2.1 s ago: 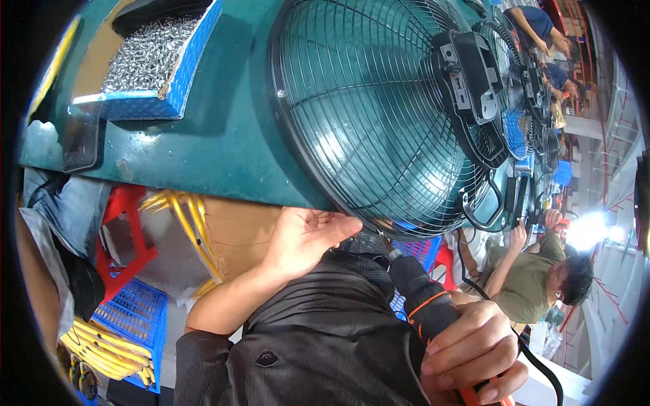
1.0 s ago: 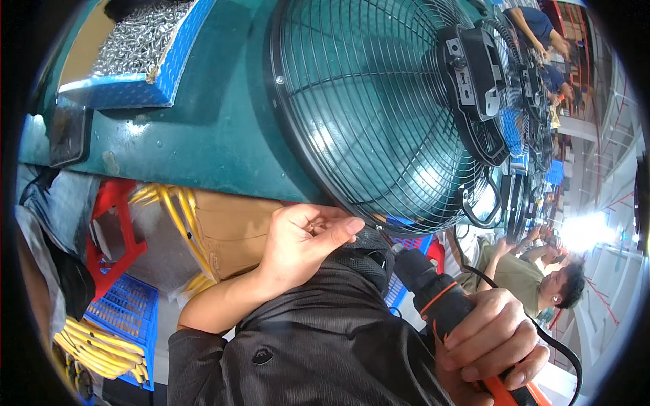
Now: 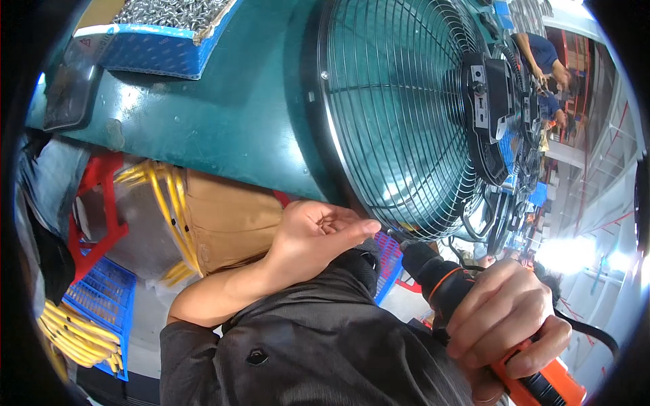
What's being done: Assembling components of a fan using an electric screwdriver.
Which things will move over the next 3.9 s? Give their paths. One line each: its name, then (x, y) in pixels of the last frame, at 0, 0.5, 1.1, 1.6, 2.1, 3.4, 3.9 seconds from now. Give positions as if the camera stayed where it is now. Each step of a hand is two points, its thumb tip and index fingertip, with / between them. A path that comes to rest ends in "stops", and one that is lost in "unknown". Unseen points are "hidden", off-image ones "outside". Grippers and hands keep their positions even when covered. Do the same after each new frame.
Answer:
orange and black electric screwdriver: (482, 320) (515, 289) (500, 251) (501, 222) (492, 198) (479, 201) (479, 201)
black wire fan guard with motor housing: (421, 112) (402, 96) outside outside hidden hidden hidden
black wire fan guard with motor housing: (517, 101) (517, 101) (517, 101) (517, 101) (517, 101) (494, 103) (513, 99)
left hand: (367, 228)/(363, 229) (387, 260)/(393, 228) unknown
right hand: (462, 390)/(507, 367) (534, 351)/(548, 331) (524, 255)/(525, 238) (517, 216)/(514, 206) (484, 187)/(490, 197) (527, 126)/(521, 130) (558, 116)/(553, 109)

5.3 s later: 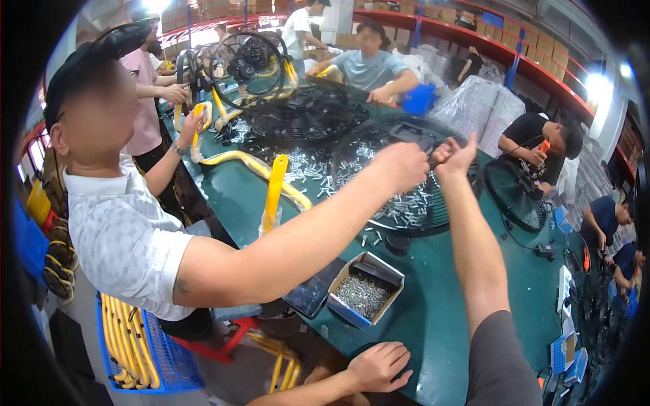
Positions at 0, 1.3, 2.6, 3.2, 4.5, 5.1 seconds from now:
black wire fan guard with motor housing: (401, 173) hidden hidden hidden (238, 181) (238, 181)
black fan rim ring: hidden outside outside outside (557, 402) (469, 361)
left hand: (410, 369)/(407, 355) (412, 363)/(411, 348) outside outside outside outside
right hand: (479, 132)/(456, 140) outside outside outside outside outside

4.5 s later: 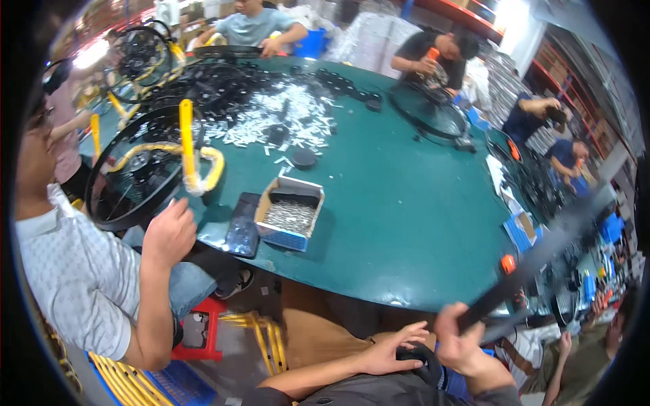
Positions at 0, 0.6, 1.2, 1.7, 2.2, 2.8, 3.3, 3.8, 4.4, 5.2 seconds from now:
black fan rim ring: (538, 264) (424, 253) (413, 263) (397, 273) (401, 269) (454, 258) (471, 241) (417, 207) (436, 213) (404, 235)
left hand: (419, 363)/(426, 325) (400, 348)/(408, 320) (385, 317)/(388, 319) (353, 327)/(343, 320) (343, 341)/(337, 329) (381, 251)/(380, 228) (475, 195)/(461, 197) (386, 218)/(390, 240) (448, 310)/(436, 305) (397, 300)/(393, 294)
right hand: (435, 319)/(436, 320) (438, 310)/(450, 291) (481, 323)/(457, 330) (470, 322)/(457, 323) (491, 308)/(477, 308) (562, 263)/(545, 265) (564, 191)/(563, 191) (453, 309)/(433, 300) (462, 316)/(445, 313) (442, 303)/(431, 306)

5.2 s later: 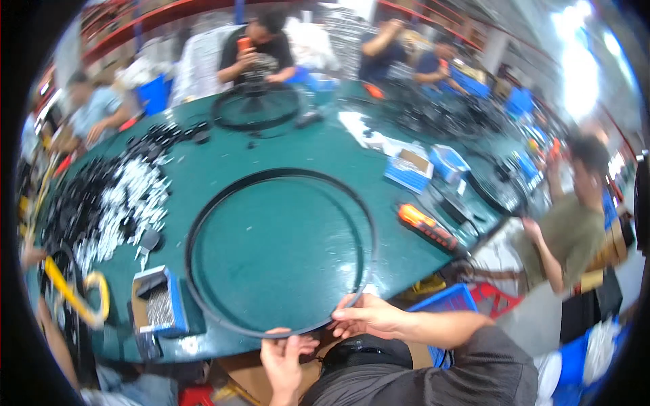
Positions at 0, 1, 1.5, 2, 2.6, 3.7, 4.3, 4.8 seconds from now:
left hand: (293, 334)/(288, 327) (200, 329)/(210, 334) (208, 335)/(215, 336) (216, 345)/(217, 339) (192, 366)/(204, 337) (166, 339)/(182, 335) (177, 339)/(196, 341) (183, 323)/(197, 328)
right hand: (342, 312)/(337, 315) (517, 305)/(496, 295) (471, 288)/(441, 255) (381, 229)/(327, 223) (418, 344)/(339, 348) (429, 125)/(441, 122) (439, 112)/(447, 117) unknown

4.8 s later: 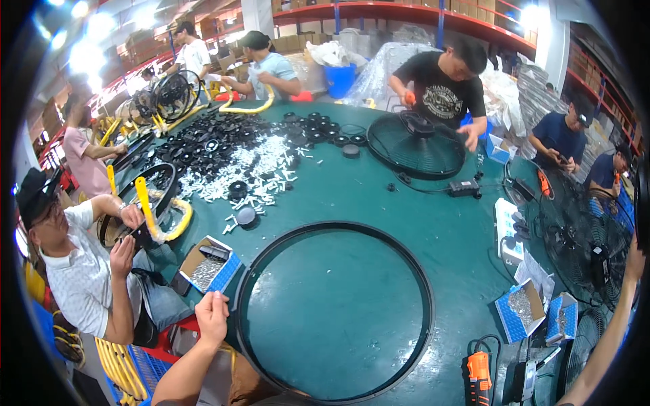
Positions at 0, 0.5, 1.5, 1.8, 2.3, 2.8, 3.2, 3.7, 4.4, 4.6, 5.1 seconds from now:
black wire fan guard with motor housing: hidden hidden (295, 323) (319, 311) (301, 298) (303, 298) (346, 309) (343, 313) (333, 317) stops
left hand: (217, 293)/(226, 304) (294, 326)/(303, 261) (229, 352)/(246, 312) (231, 334)/(223, 302) (246, 326)/(241, 294) (242, 326)/(242, 294) (260, 294)/(253, 270) (261, 288)/(257, 264) (234, 276)/(243, 255) (235, 264)/(244, 243) (221, 260)/(231, 243)

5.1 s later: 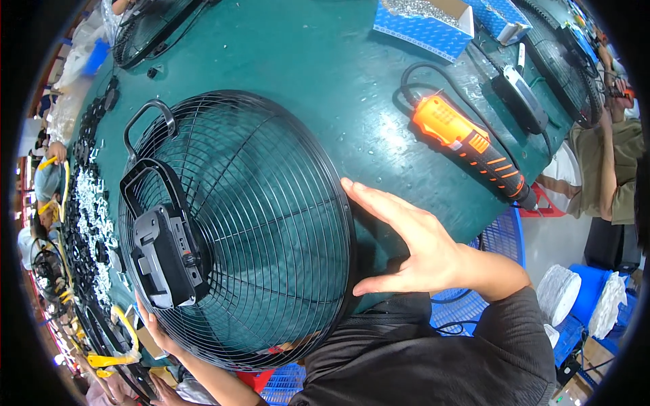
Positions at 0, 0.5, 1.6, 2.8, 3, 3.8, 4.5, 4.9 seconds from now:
orange and black electric screwdriver: (472, 147) (472, 147) (533, 186) outside outside (494, 334) (268, 374) (275, 331)
small silver screw: hidden hidden hidden (284, 380) (301, 381) hidden hidden hidden
left hand: (148, 316)/(138, 292) (147, 316)/(138, 290) (154, 320)/(152, 315) (276, 383)/(278, 375) (289, 383)/(293, 378) (324, 201)/(349, 187) (323, 190)/(354, 180) (322, 197)/(358, 176)
right hand: (365, 287)/(356, 186) (366, 287)/(360, 190) (579, 132)/(568, 117) unknown

